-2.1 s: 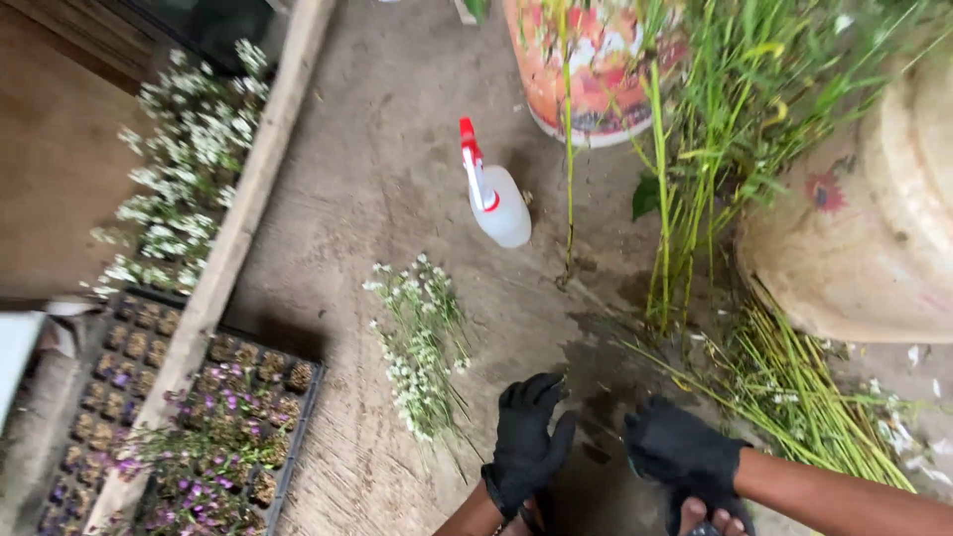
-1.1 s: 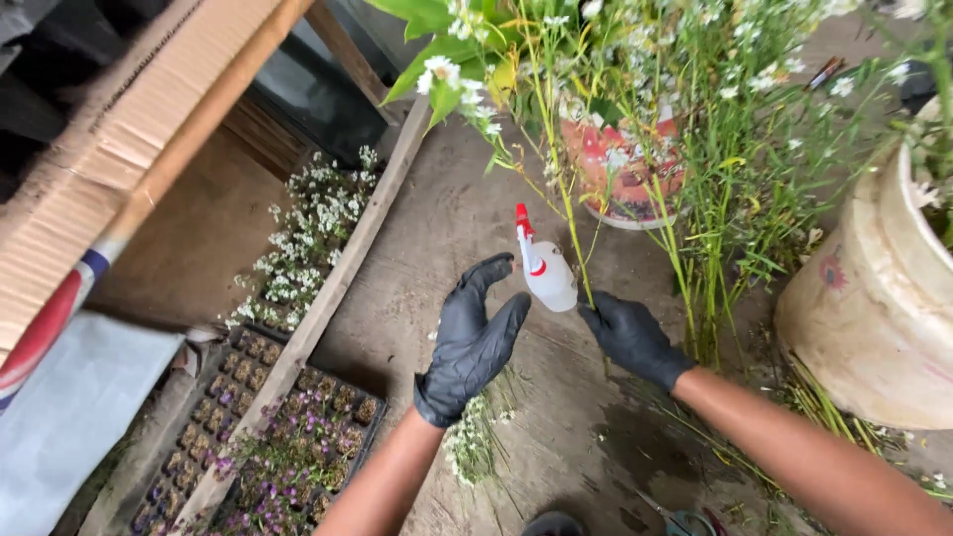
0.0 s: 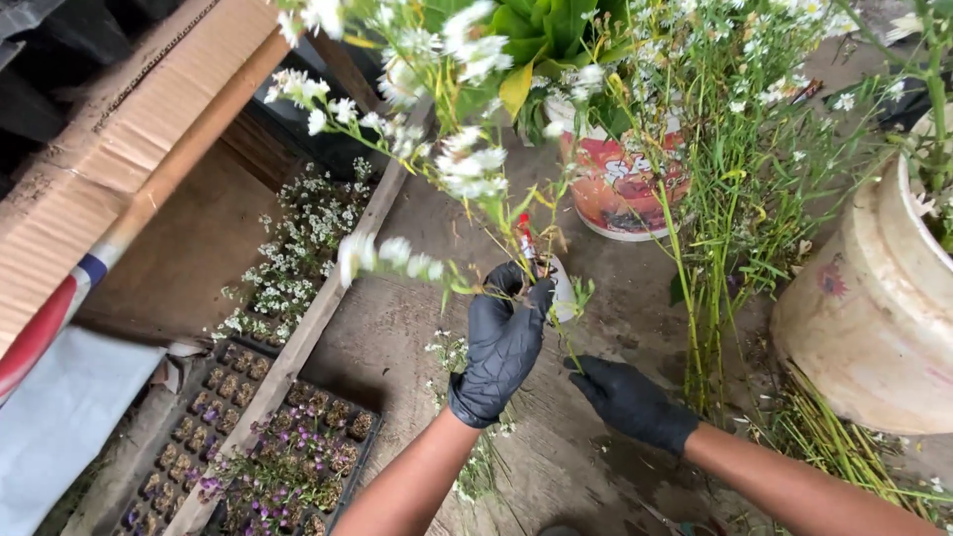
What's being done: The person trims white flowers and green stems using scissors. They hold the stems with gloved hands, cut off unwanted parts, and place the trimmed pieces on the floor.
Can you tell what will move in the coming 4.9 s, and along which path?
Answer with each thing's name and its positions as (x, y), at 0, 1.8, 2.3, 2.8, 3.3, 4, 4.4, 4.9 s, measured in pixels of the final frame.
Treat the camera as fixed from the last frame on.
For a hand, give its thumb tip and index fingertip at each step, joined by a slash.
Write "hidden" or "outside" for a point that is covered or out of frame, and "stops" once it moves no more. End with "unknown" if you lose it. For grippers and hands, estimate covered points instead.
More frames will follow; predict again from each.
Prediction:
blue-handled scissors: hidden hidden (651, 363) (660, 308) (660, 306) (663, 304) (668, 302) (670, 308)
long branching stem with white flowers: (514, 246) (631, 202) (626, 204) (630, 205) (629, 206) (623, 206) stops
left hand: (544, 285)/(541, 268) (640, 241)/(644, 234) (628, 235)/(633, 248) (631, 238)/(629, 257) (636, 234)/(631, 238) (646, 249)/(628, 235) (644, 246)/(626, 241) (639, 243)/(636, 243)

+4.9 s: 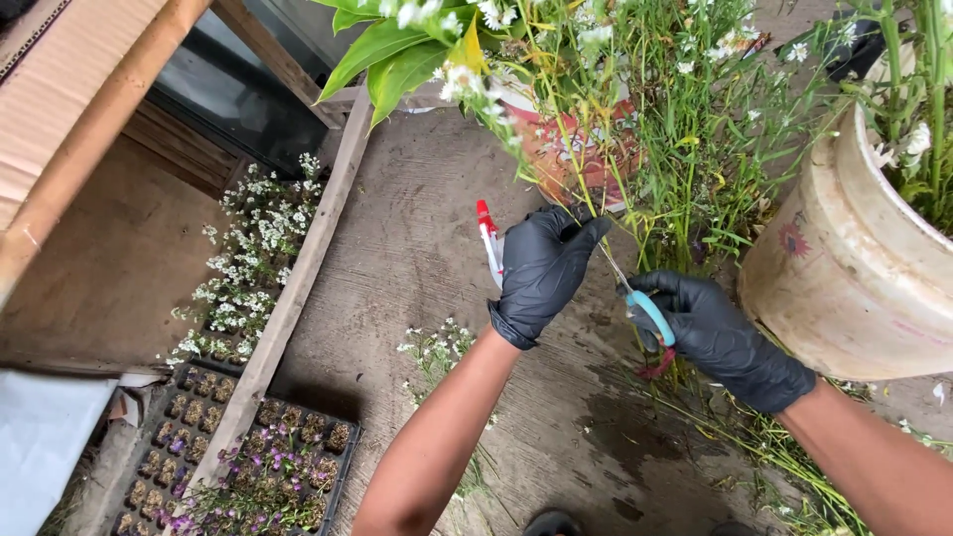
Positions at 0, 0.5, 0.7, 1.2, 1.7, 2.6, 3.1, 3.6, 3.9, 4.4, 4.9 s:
blue-handled scissors: (636, 301) (684, 301) (691, 279) (639, 301) (644, 298) (641, 295) (633, 308) (629, 318) (630, 322) (653, 351) (605, 319)
long branching stem with white flowers: (579, 182) (572, 181) (576, 180) (579, 181) (582, 193) (581, 190) (563, 196) (559, 197) (556, 198) stops
thin white flower sprig: hidden hidden hidden (519, 149) (455, 204) (550, 383) stops
left hand: (601, 224)/(597, 223) (598, 214)/(598, 206) (603, 211)/(600, 202) (615, 216)/(598, 213) (567, 262)/(556, 260) (584, 384)/(548, 410) (579, 268)/(561, 243) (604, 224)/(585, 210) (599, 224)/(586, 224) (580, 228)/(536, 188) (584, 231)/(529, 192)
right hand: (630, 310)/(622, 294) (677, 325)/(668, 291) (670, 302)/(678, 263) (624, 309)/(636, 275) (626, 308)/(643, 275) (630, 312)/(639, 276) (621, 325)/(630, 284) (616, 332)/(622, 294) (615, 341)/(621, 297) (630, 379)/(628, 327) (603, 333)/(593, 290)

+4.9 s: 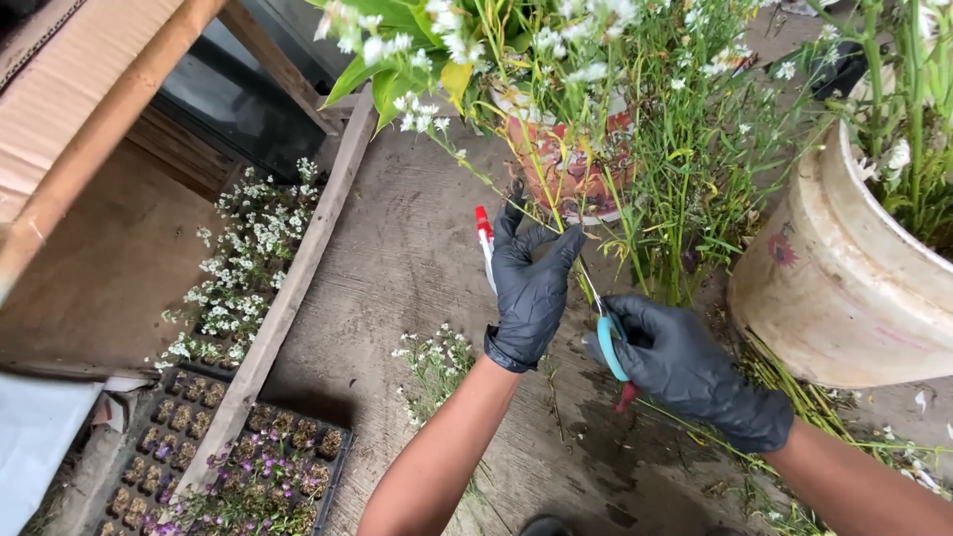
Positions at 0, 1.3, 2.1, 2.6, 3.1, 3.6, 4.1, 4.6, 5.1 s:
blue-handled scissors: (605, 325) (619, 366) (694, 269) (662, 194) (789, 257) (569, 459) (650, 368) (648, 355) (657, 350)
long branching stem with white flowers: (554, 208) (550, 207) (561, 203) (582, 207) (560, 210) (558, 208) (571, 205) (654, 198) (630, 187)
wilted sprig with yellow leaves: hidden hidden hidden (631, 170) (775, 209) (552, 425) (549, 410) stops
left hand: (585, 238)/(531, 200) (578, 232)/(530, 184) (587, 241)/(580, 243) (613, 245)/(574, 184) (585, 244)/(577, 240) (582, 242)/(539, 188) (588, 251)/(554, 192) (613, 240)/(575, 188) (602, 195)/(588, 161)
right hand: (604, 338)/(593, 295) (615, 373)/(618, 334) (657, 286)/(671, 250) (616, 217)/(646, 173) (748, 252)/(782, 235) (575, 462)/(561, 438) (635, 385)/(644, 349) (636, 364)/(643, 336) (649, 363)/(650, 332)

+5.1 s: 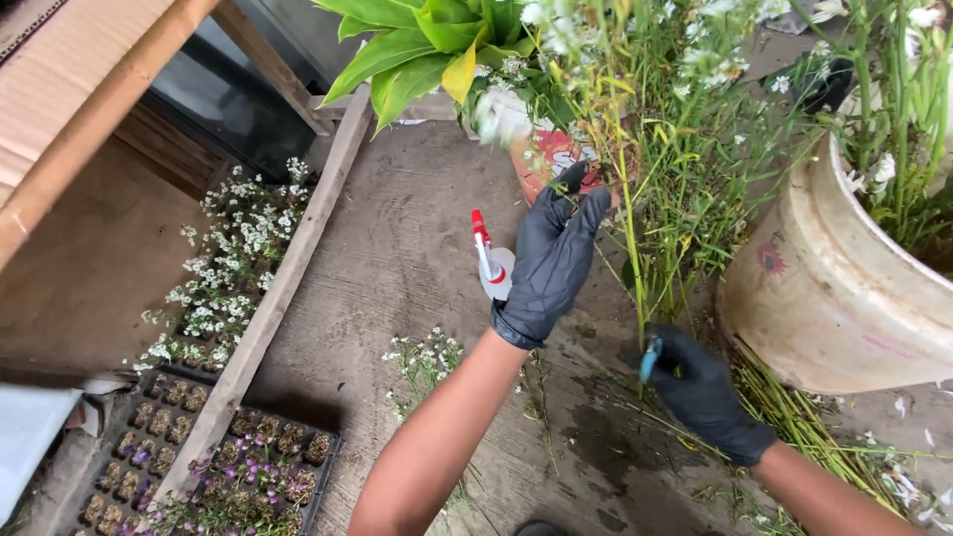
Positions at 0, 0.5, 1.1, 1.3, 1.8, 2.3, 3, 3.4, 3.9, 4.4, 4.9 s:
blue-handled scissors: (651, 354) (653, 325) (651, 296) (651, 296) (654, 300) (672, 325) (684, 323) (684, 318) (685, 322) (683, 325) (670, 329)
long branching stem with white flowers: (625, 194) (632, 194) (636, 186) (639, 187) (634, 188) (633, 189) (633, 189) (633, 189) (632, 182) (622, 172) (637, 182)
small white flower sprig: (539, 149) (525, 196) (527, 201) (523, 205) (521, 210) (418, 204) hidden hidden hidden hidden hidden
left hand: (602, 200)/(588, 167) (594, 217)/(599, 187) (624, 197)/(630, 212) (615, 195)/(624, 207) (593, 228)/(613, 218) (521, 196)/(538, 201) (534, 423)/(502, 421) (540, 292)/(538, 287) (665, 213)/(643, 209) (642, 173)/(616, 164) (657, 204)/(646, 178)
right hand: (643, 367)/(644, 336) (646, 327)/(626, 309) (642, 297)/(625, 284) (640, 301)/(629, 285) (642, 304)/(631, 288) (650, 342)/(655, 308) (666, 341)/(660, 307) (663, 335)/(660, 304) (655, 333)/(669, 304) (654, 334)/(662, 304) (645, 343)/(652, 304)

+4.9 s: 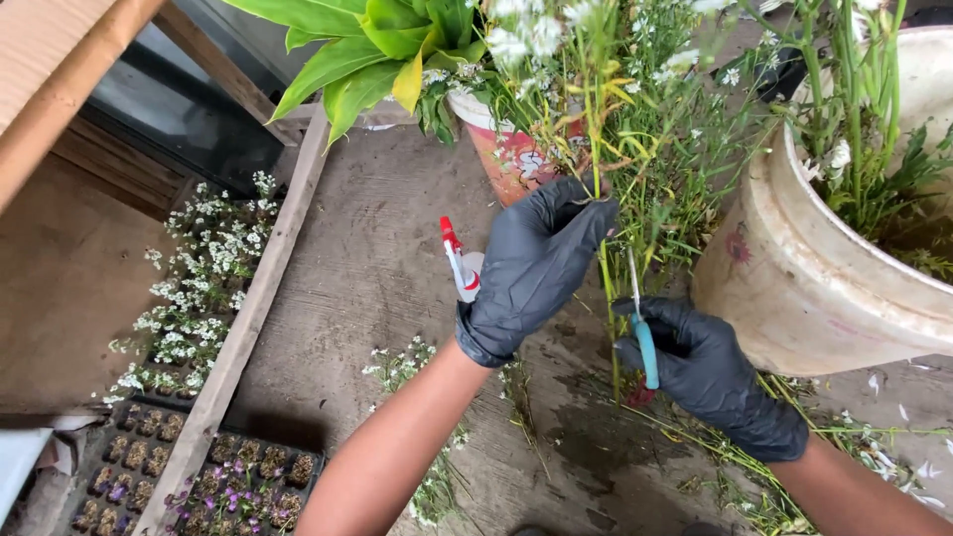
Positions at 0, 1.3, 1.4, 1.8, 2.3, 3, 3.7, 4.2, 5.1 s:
blue-handled scissors: (640, 328) (619, 332) (622, 328) (616, 325) (623, 325) (664, 292) (680, 212) (764, 220) (586, 489)
long branching stem with white flowers: (597, 182) (566, 202) (566, 201) (567, 201) (579, 197) (583, 195) (585, 196) (590, 193) (572, 187)
leafy white flower sprig: hidden hidden hidden hidden hidden hidden (656, 148) (767, 177) (509, 415)
left hand: (616, 205)/(604, 177) (614, 223)/(602, 193) (617, 227)/(603, 193) (617, 229)/(602, 199) (610, 225)/(610, 207) (607, 236)/(616, 217) (635, 244)/(636, 219) (633, 241)/(632, 220) (563, 235)/(598, 205)
right hand: (617, 343)/(622, 303) (605, 351)/(610, 307) (606, 352)/(612, 304) (603, 341)/(607, 300) (614, 340)/(612, 305) (625, 314)/(656, 278) (635, 227)/(667, 173) (697, 225)/(751, 190) (582, 512)/(562, 488)

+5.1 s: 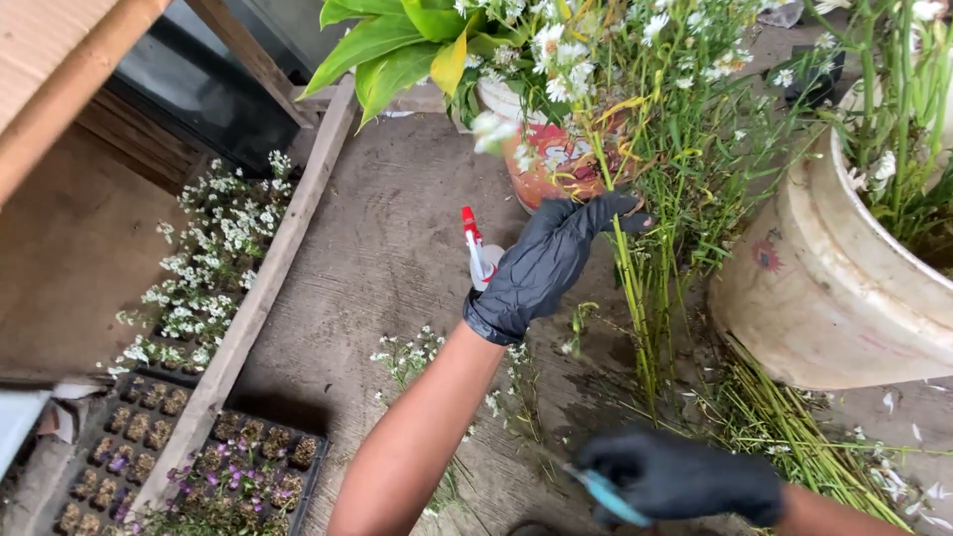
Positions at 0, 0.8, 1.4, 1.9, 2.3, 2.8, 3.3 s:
blue-handled scissors: (603, 488) (685, 302) (687, 305) (712, 293) (719, 232) (717, 246) (709, 259)
long branching stem with white flowers: (608, 182) (654, 175) (663, 173) (662, 191) (665, 184) (685, 184) (675, 188)
short white flower sprig with yellow leaves: (529, 156) (543, 176) (574, 196) (544, 179) (565, 172) (514, 223) hidden
left hand: (597, 230)/(637, 201) (648, 206)/(651, 163) (651, 212)/(636, 173) (617, 194)/(636, 176) (644, 200)/(674, 203) (584, 269)/(604, 282) (528, 389)/(504, 388)
right hand: (598, 511)/(578, 486) (682, 315)/(646, 298) (676, 321)/(661, 295) (686, 308)/(685, 282) (681, 246)/(708, 210) (678, 264)/(709, 221) (669, 274)/(699, 229)

